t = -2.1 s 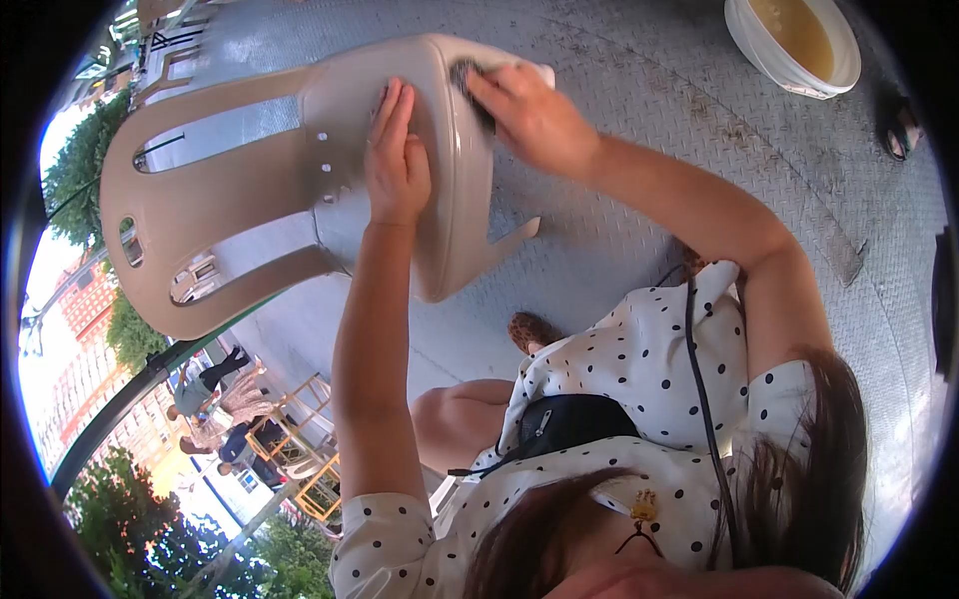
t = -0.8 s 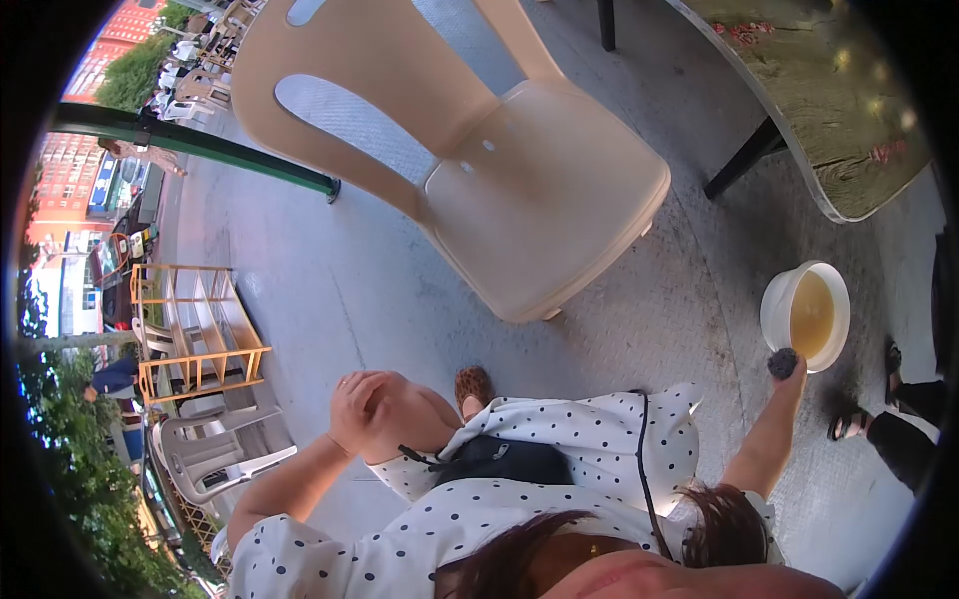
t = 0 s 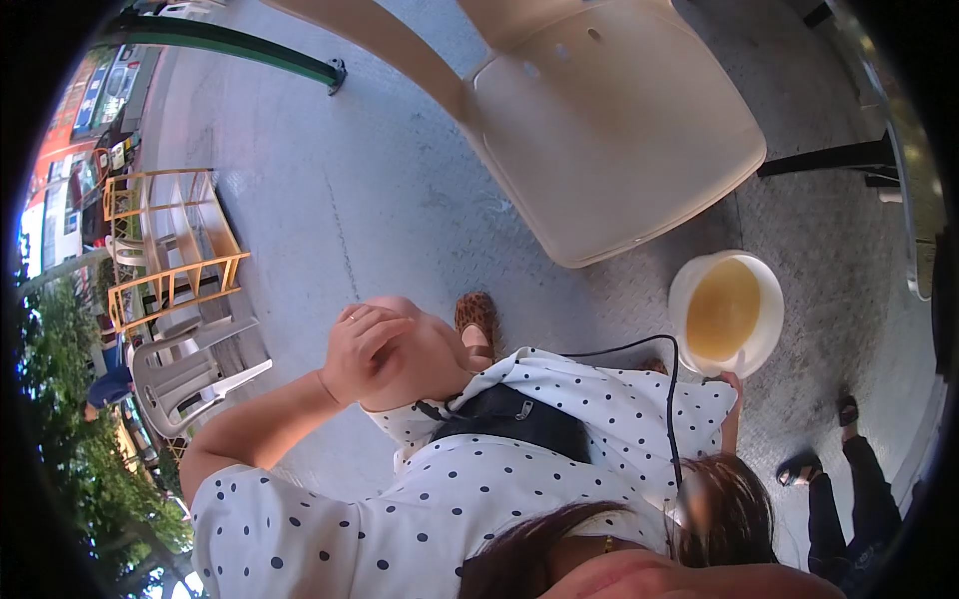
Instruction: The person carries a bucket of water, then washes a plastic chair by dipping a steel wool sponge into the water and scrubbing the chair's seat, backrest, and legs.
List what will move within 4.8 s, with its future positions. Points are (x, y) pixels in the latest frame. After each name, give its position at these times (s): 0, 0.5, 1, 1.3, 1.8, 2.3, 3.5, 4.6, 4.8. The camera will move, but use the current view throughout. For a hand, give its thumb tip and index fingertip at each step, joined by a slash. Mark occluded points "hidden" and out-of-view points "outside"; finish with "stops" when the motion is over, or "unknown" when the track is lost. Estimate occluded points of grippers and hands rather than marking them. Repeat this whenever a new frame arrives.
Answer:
white plastic bucket: (725, 313) (646, 295) (412, 328) (140, 332) (37, 306) hidden hidden hidden outside
steel wool sponge: (738, 366) (699, 373) (585, 388) (378, 413) (62, 300) (59, 187) hidden hidden outside
left hand: (393, 354)/(408, 326) (384, 371)/(401, 352) (362, 486)/(364, 477) (363, 498)/(364, 494) (239, 568)/(249, 551) (110, 399)/(118, 390) unknown
right hand: (726, 377)/(722, 368) (695, 346)/(697, 313) (559, 353)/(550, 296) (335, 348)/(354, 256) (57, 262)/(78, 214) (56, 182)/(74, 154) unknown

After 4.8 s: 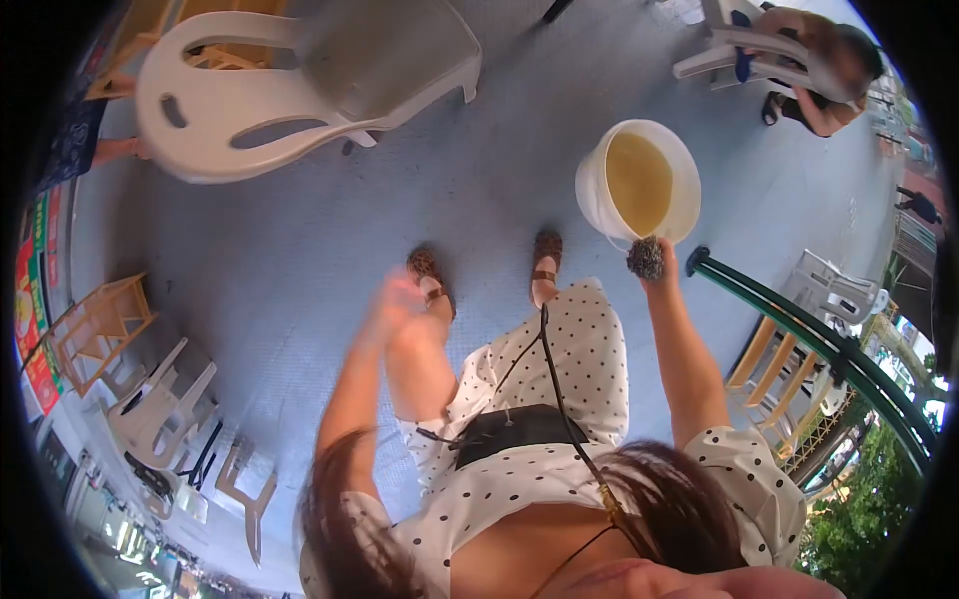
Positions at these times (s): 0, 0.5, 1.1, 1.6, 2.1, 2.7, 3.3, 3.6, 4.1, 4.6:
white plastic bucket: (638, 183) (588, 145) (575, 141) stops
steel wool sponge: (646, 259) (589, 201) (577, 145) (572, 152) (605, 140) (617, 149) (614, 154) (512, 85) (442, 110) (474, 86)
beige plastic chair: (322, 82) (312, 85) (301, 88) (337, 107) (337, 103) (333, 112) (315, 136) stops
left hand: (412, 290)/(413, 273) (317, 134)/(274, 121) (323, 113)/(292, 109) (325, 162)/(299, 136) (298, 139)/(288, 111) (281, 111)/(280, 99) (357, 169)/(327, 177) (370, 161)/(334, 161) (385, 165)/(347, 175) (382, 165)/(347, 175)
right hand: (659, 241)/(648, 238) (593, 186)/(591, 179) (575, 156)/(579, 133) (571, 157)/(573, 148) (604, 141)/(608, 133) (617, 145)/(622, 131) (622, 142)/(623, 137) (526, 96)/(508, 67) (449, 113)/(439, 99) (471, 90)/(466, 74)

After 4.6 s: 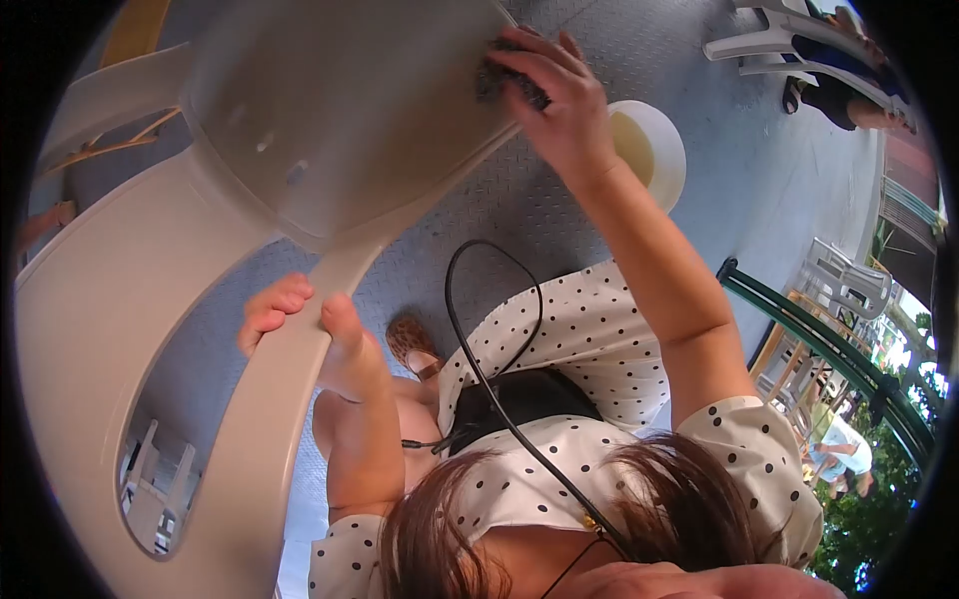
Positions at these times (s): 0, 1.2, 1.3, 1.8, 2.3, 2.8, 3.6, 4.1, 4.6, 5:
steel wool sponge: (509, 81) (524, 95) (495, 110) (548, 101) (537, 81) (508, 69) (507, 61) outside (253, 209) (239, 87)
beige plastic chair: (232, 202) (253, 197) (253, 196) (256, 197) (252, 198) (252, 187) (254, 199) (198, 227) (174, 242) (187, 214)
left hand: (341, 292)/(274, 318) (350, 291)/(288, 315) (340, 297)/(283, 317) (341, 296)/(276, 322) (337, 296)/(274, 317) (331, 289)/(279, 308) (330, 269)/(275, 291) (359, 280)/(288, 310) (363, 306)/(293, 335) (373, 300)/(304, 328)
right hand: (501, 88)/(495, 56) (529, 98)/(508, 65) (507, 110)/(478, 83) (555, 93)/(537, 82) (540, 74)/(546, 63) (512, 55)/(513, 42) (506, 51)/(517, 40) (341, 44)/(339, 41) (257, 132)/(239, 126) (254, 76)/(244, 70)

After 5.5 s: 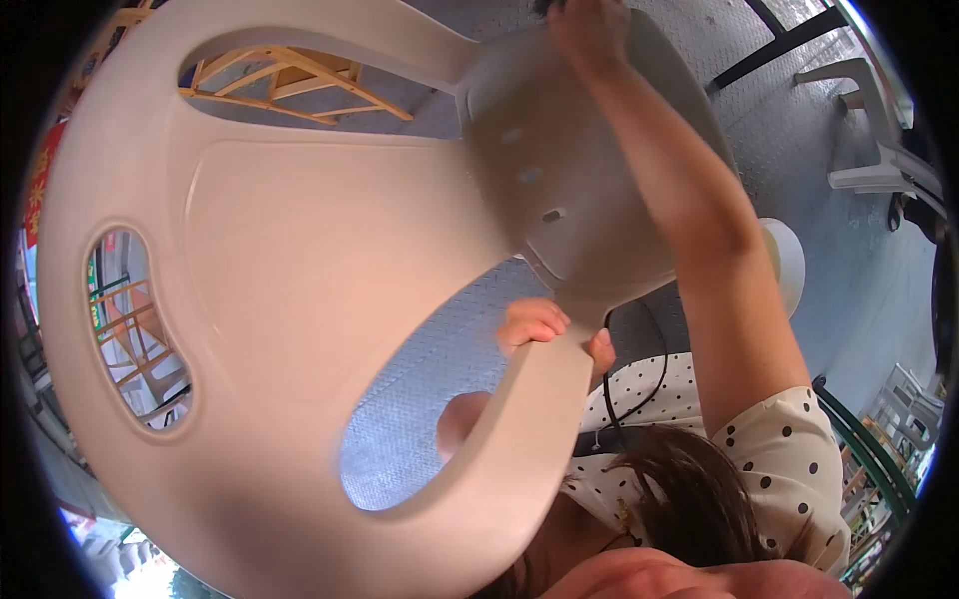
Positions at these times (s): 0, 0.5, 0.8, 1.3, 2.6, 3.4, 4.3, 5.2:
steel wool sponge: (548, 7) (533, 29) (637, 35) (659, 49) (644, 34) (576, 309) (723, 151) (709, 192)
beige plastic chair: (465, 202) (502, 190) (546, 206) (581, 194) (529, 187) (538, 221) (556, 263) (638, 281)
left hand: (606, 335)/(551, 339) (638, 341)/(570, 333) (639, 347)/(574, 335) (615, 331)/(557, 328) (609, 329)/(551, 323) (615, 343)/(560, 338) (605, 320)/(555, 317) (597, 330)/(533, 305)
right hand: (536, 20)/(531, 2) (547, 36)/(547, 28) (646, 42)/(647, 27) (665, 63)/(668, 56) (644, 35)/(645, 33) (574, 264)/(568, 257) (667, 194)/(664, 174) (716, 184)/(725, 182)

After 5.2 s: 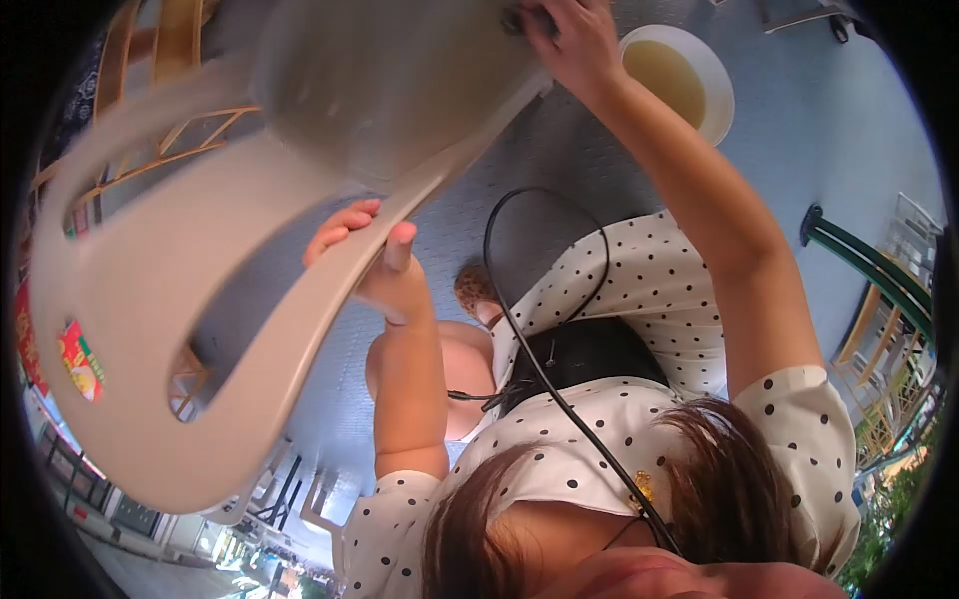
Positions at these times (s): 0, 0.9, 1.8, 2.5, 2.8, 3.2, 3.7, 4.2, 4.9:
steel wool sponge: (524, 21) (453, 102) outside outside outside (680, 87) (701, 75) (729, 71) outside
beige plastic chair: (292, 165) outside outside outside outside (345, 52) (364, 133) (359, 114) (311, 105)
left hand: (409, 225)/(337, 229) (433, 108)/(376, 64) (415, 73)/(385, 44) (419, 80)/(393, 44) (392, 86)/(363, 49) (366, 154)/(353, 118) (508, 334)/(497, 256) (453, 61)/(406, 8) (438, 84)/(376, 37)
right hand: (531, 10)/(535, 1) (476, 80)/(461, 75) outside outside outside (679, 91)/(673, 69) (709, 83)/(706, 67) (717, 77)/(725, 68) (391, 1)/outside

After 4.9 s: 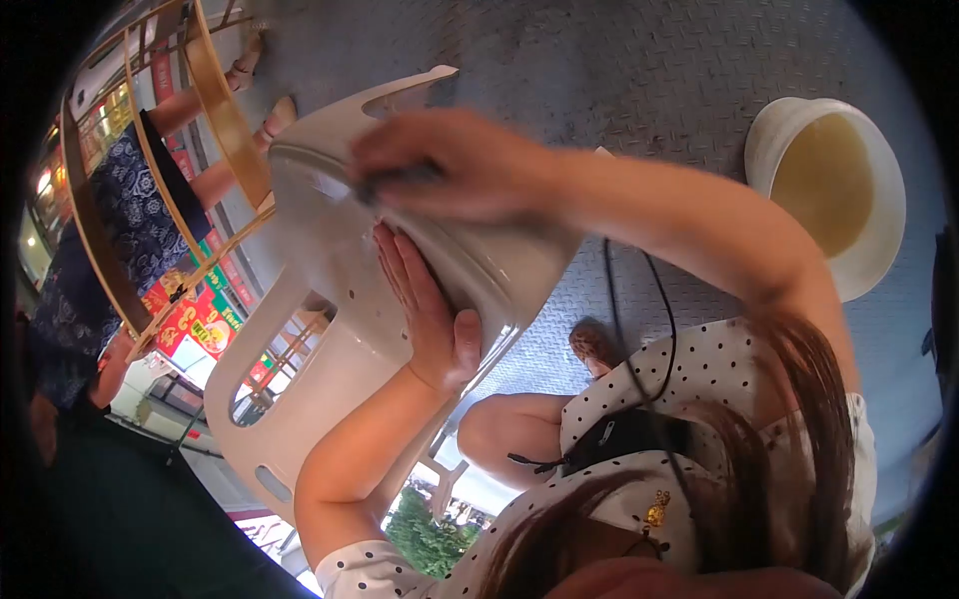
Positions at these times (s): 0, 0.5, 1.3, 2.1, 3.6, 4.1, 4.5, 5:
steel wool sponge: (393, 181) (490, 237) (449, 222) (506, 265) (583, 194) (596, 183) stops
beige plastic chair: (367, 314) (359, 297) (353, 304) (392, 275) (434, 275) (442, 268) stops
left hand: (470, 311)/(398, 238) (475, 325)/(398, 243) (480, 315)/(402, 235) (470, 360)/(451, 276) (479, 362)/(456, 278) (477, 362)/(454, 280) (483, 365)/(457, 284) (482, 364)/(462, 283)
right hand: (391, 197)/(357, 168) (468, 243)/(423, 213) (417, 222)/(375, 209) (524, 231)/(518, 226) (568, 190)/(574, 188) (590, 194)/(588, 179) (597, 203)/(581, 174) (604, 203)/(577, 170)

